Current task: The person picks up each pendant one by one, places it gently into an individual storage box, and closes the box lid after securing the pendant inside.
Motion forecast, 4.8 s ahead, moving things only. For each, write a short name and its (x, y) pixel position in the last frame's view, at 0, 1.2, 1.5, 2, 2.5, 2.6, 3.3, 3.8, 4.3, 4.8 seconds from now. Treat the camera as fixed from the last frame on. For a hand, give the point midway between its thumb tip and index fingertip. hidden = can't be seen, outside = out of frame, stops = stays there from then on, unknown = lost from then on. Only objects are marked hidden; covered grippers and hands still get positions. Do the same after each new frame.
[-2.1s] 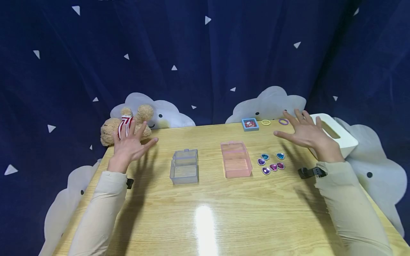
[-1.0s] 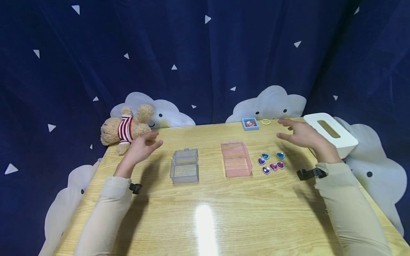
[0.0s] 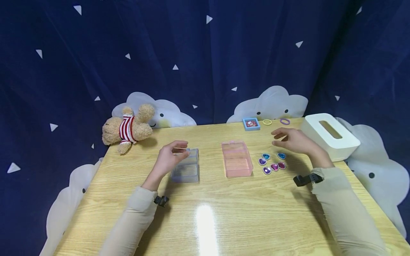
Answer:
blue heart pendant: (266, 156) (266, 156) (266, 156) (266, 155) (265, 154) (265, 153) (255, 149) (246, 153) (240, 159) (239, 164)
left hand: (191, 147) (226, 161) (228, 161) stops
right hand: (274, 138) (268, 153) (267, 155) (266, 156) (266, 154) (266, 154) (258, 150) (247, 154) (243, 161) (240, 165)

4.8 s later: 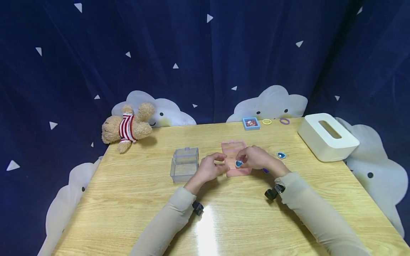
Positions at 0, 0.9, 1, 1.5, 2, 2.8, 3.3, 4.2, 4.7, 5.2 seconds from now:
purple heart pendant: (261, 161) (261, 161) (261, 161) (261, 161) (261, 161) (261, 160) (259, 156) (242, 155) (239, 161) (235, 165)
right hand: (240, 165) (241, 161) (242, 158) (253, 149) (260, 158) (261, 161) (260, 157) (243, 156) (240, 162) (240, 164)

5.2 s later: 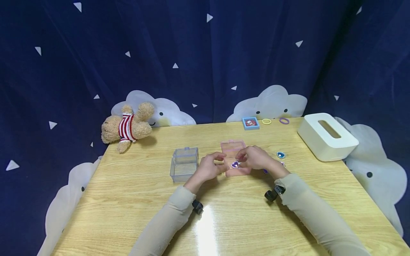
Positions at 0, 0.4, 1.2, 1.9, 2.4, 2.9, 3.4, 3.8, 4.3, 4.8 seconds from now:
blue heart pendant: (281, 155) (281, 155) (281, 155) (281, 155) (280, 154) (280, 154) (272, 150) (255, 149) (242, 154) (238, 159)
right hand: (240, 163) (240, 160) (260, 148) (277, 150) (280, 155) (280, 156) (272, 151) (257, 150) (243, 156) (239, 161)

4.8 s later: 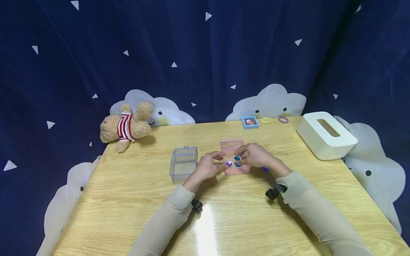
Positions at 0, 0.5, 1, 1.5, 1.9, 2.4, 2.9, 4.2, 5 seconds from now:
left hand: (228, 160) (228, 160) (228, 159) (222, 157) (213, 156) (194, 157) (180, 158) (178, 164) (179, 162)
right hand: (238, 160) (239, 161) (240, 158) (246, 150) (252, 149) (259, 153) (264, 162) (265, 167) (263, 162)

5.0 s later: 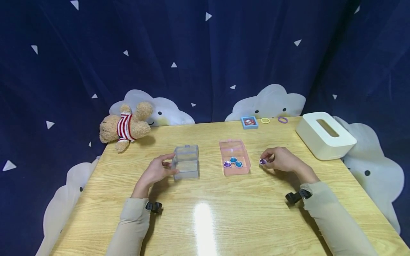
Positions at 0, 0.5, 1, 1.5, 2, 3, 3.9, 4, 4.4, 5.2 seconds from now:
purple heart pendant: (263, 161) (253, 152) (236, 149) (218, 151) (201, 155) (189, 163) (188, 168) stops
right hand: (263, 163) (255, 153) (238, 151) (219, 153) (203, 156) (190, 165) (190, 166) (190, 165) (196, 159) (222, 151)

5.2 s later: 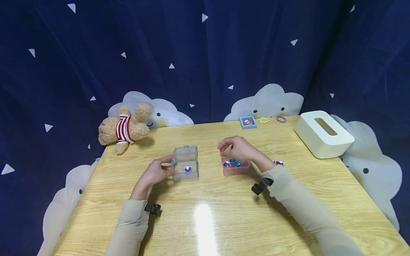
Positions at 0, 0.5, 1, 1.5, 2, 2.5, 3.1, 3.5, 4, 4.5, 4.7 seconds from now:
magenta heart pendant: hidden hidden hidden hidden (272, 162) (272, 161) (264, 153) (251, 150) (229, 150) (207, 153) (199, 156)
right hand: (221, 151) (240, 152) (257, 156) (268, 160) (270, 162) (270, 163) (264, 154) (252, 151) (230, 152) (207, 154) (200, 157)

